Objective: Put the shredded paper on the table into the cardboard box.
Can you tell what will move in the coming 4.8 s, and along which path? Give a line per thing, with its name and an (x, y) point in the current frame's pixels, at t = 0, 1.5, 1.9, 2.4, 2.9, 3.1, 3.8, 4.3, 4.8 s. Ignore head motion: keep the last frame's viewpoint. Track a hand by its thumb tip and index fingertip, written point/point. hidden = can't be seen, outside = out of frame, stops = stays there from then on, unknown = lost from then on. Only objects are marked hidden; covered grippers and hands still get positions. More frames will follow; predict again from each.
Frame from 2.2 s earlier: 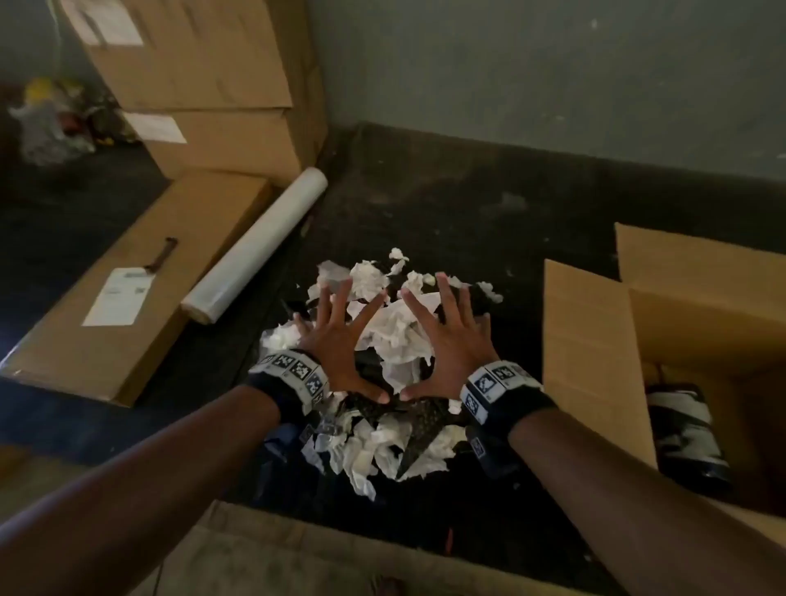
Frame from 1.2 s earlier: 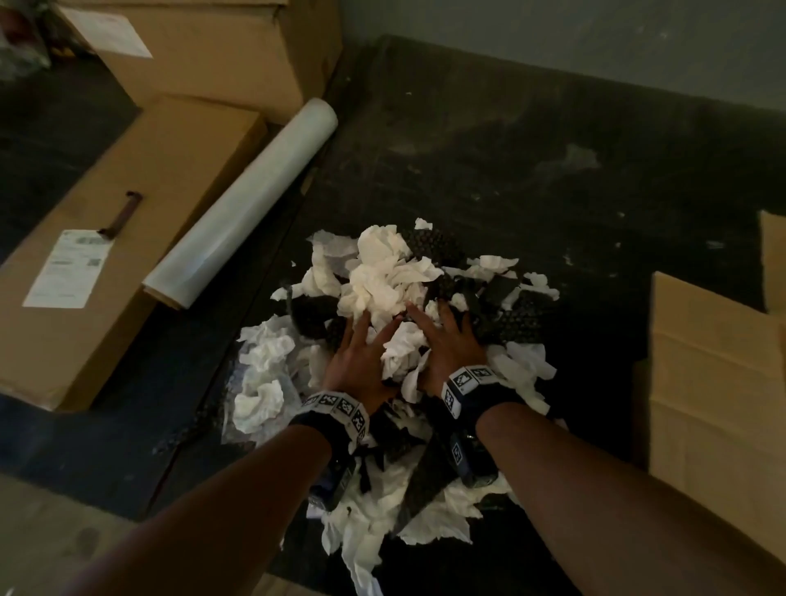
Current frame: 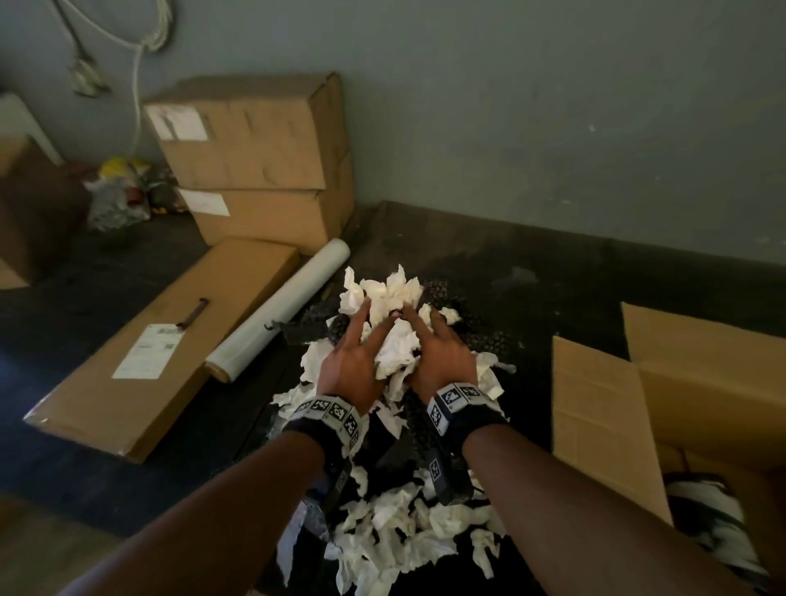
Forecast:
bunch of shredded paper: (393, 334) outside outside outside (703, 511) (681, 510) (746, 513) (771, 518) (780, 519)
left hand: (384, 373)/(390, 312) outside outside outside (644, 514)/(634, 458) (628, 521)/(630, 455) (734, 534)/(713, 449) (757, 569)/(725, 439) (774, 559)/(748, 427)
right hand: (411, 361)/(408, 302) outside outside outside (731, 513)/(699, 440) (728, 514)/(691, 452) outside outside outside/(766, 438)

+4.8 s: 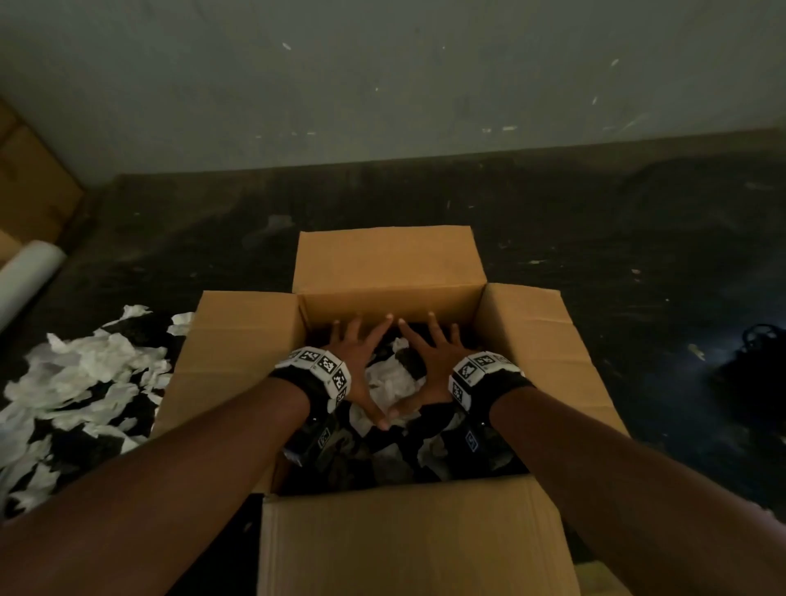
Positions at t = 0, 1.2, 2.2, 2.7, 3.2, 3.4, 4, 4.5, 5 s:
bunch of shredded paper: (393, 393) (404, 398) (420, 382) stops
bunch of shredded paper: (83, 387) (83, 387) (83, 387) (83, 387) (83, 387) (57, 406) (115, 379) (68, 438) (82, 450)
left hand: (382, 430)/(389, 319) (378, 370)/(367, 306) (360, 359)/(351, 296) (90, 365)/(69, 308) (7, 417)/outside (19, 388)/(11, 352) (121, 353)/(119, 318) (65, 429)/(87, 377) (46, 422)/(28, 393)
right hand: (397, 416)/(400, 324) (427, 371)/(445, 291) (374, 347)/(375, 300) (87, 334)/(88, 284) (51, 402)/(91, 343) (82, 377)/(131, 322) (117, 346)/(159, 310) (75, 424)/(105, 379) (142, 399)/(205, 376)

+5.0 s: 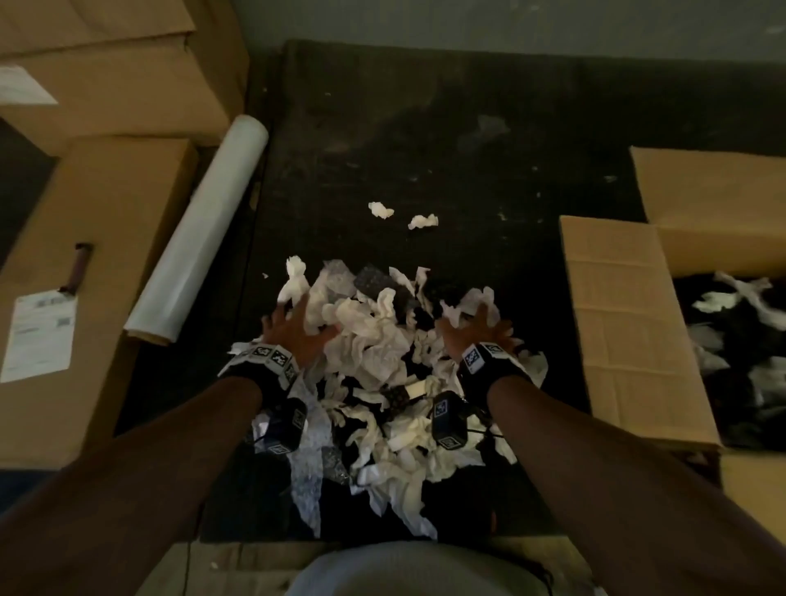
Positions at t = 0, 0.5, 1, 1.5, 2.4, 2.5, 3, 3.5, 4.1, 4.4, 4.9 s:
bunch of shredded paper: (378, 356) (381, 362) (394, 368) (384, 370) (384, 348) (384, 352) (382, 324) (370, 316) (377, 307) stops
left hand: (339, 324)/(302, 290) (348, 354)/(316, 305) (365, 425)/(323, 367) (349, 553)/(344, 429) (358, 434)/(380, 392) (355, 416)/(377, 370) (364, 349)/(373, 299) (348, 357)/(322, 262) (376, 354)/(370, 280) (371, 347)/(373, 289) (370, 333)/(378, 282)
right hand: (438, 315)/(486, 299) (409, 349)/(446, 303) (434, 396)/(471, 355) (417, 557)/(413, 425) (424, 424)/(406, 381) (419, 405)/(412, 361) (390, 341)/(387, 295) (394, 341)/(440, 253) (373, 345)/(387, 278) (383, 331)/(391, 299) (390, 331)/(389, 297)

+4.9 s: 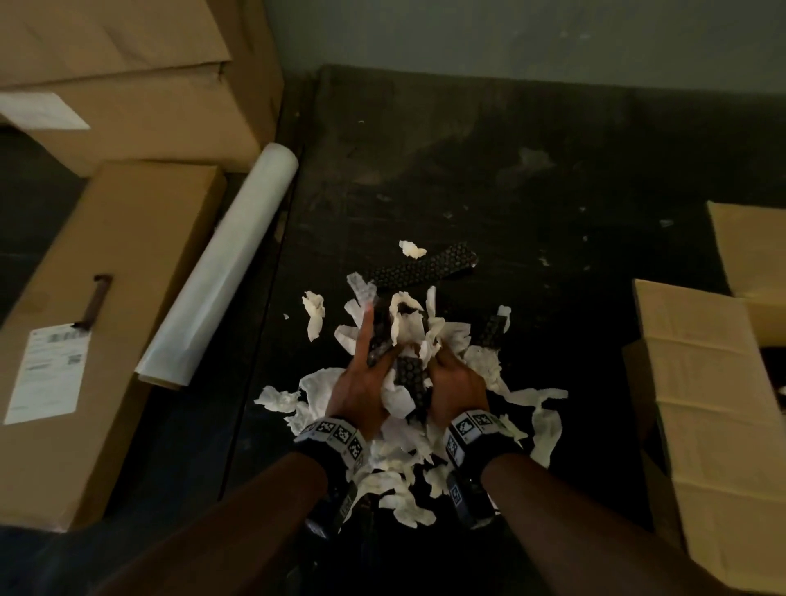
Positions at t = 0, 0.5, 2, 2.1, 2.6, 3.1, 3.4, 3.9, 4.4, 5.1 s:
bunch of shredded paper: (408, 362) (411, 314) outside outside outside outside (753, 423) (775, 427) (747, 423) outside
left hand: (397, 392)/(408, 337) (401, 365)/(400, 294) outside outside outside outside (741, 471)/outside outside outside (572, 378)/(545, 295)
right hand: (419, 390)/(419, 350) (431, 349)/(427, 302) outside outside outside outside outside outside outside (666, 355)/(659, 275)

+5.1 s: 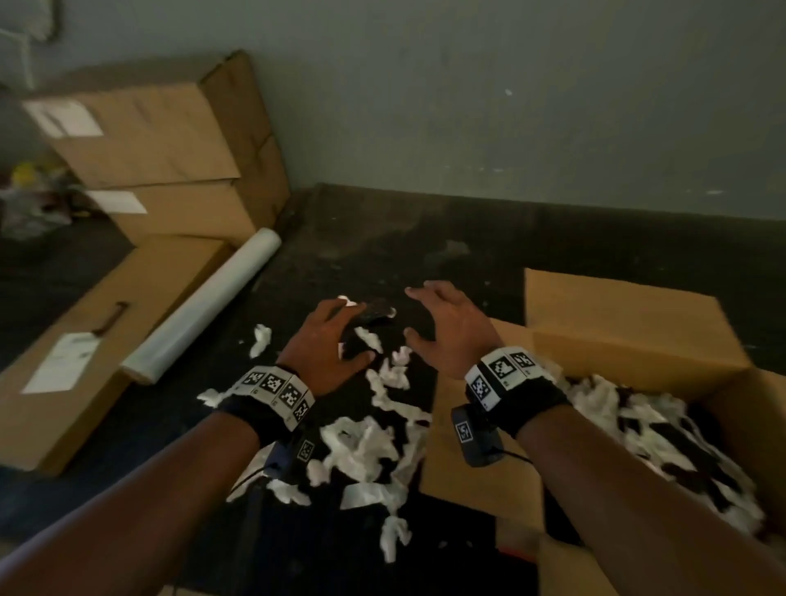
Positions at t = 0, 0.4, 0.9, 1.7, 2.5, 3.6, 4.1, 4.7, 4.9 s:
bunch of shredded paper: (359, 442) (359, 442) (359, 442) (278, 393) (272, 430) (286, 445) (288, 441) (305, 442) (303, 435)
left hand: (370, 355)/(361, 303) (265, 376)/(253, 338) (299, 349)/(288, 312) (319, 376)/(334, 347) (290, 410)/(280, 372) (272, 489)/(269, 413) (279, 501)/(280, 427) (284, 516)/(286, 442) (291, 500)/(291, 434)
right hand: (407, 331)/(410, 287) (295, 351)/(306, 316) (323, 337)/(341, 302) (318, 371)/(330, 349) (333, 381)/(355, 365) (346, 469)/(362, 414) (319, 494)/(320, 431) (311, 514)/(352, 466) (293, 491)/(329, 433)

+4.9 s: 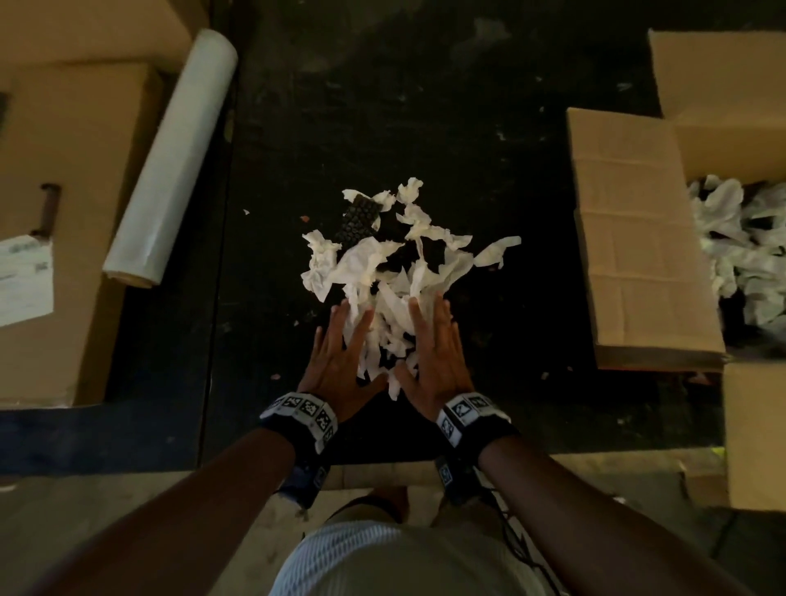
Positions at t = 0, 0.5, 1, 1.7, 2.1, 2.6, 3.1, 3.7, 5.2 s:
bunch of shredded paper: (391, 307) (380, 303) (382, 302) (375, 282) (388, 181) outside outside outside outside
left hand: (395, 372)/(368, 308) (377, 366)/(371, 257) (364, 328)/(373, 286) (338, 312)/(352, 260) (342, 219)/(363, 140) (781, 103)/outside outside (772, 281)/(773, 198) (454, 265)/(447, 205)
right hand: (394, 364)/(418, 299) (393, 377)/(386, 264) (425, 316)/(392, 276) (431, 290)/(389, 252) (433, 207)/(417, 133) outside outside outside (498, 214)/(492, 147)

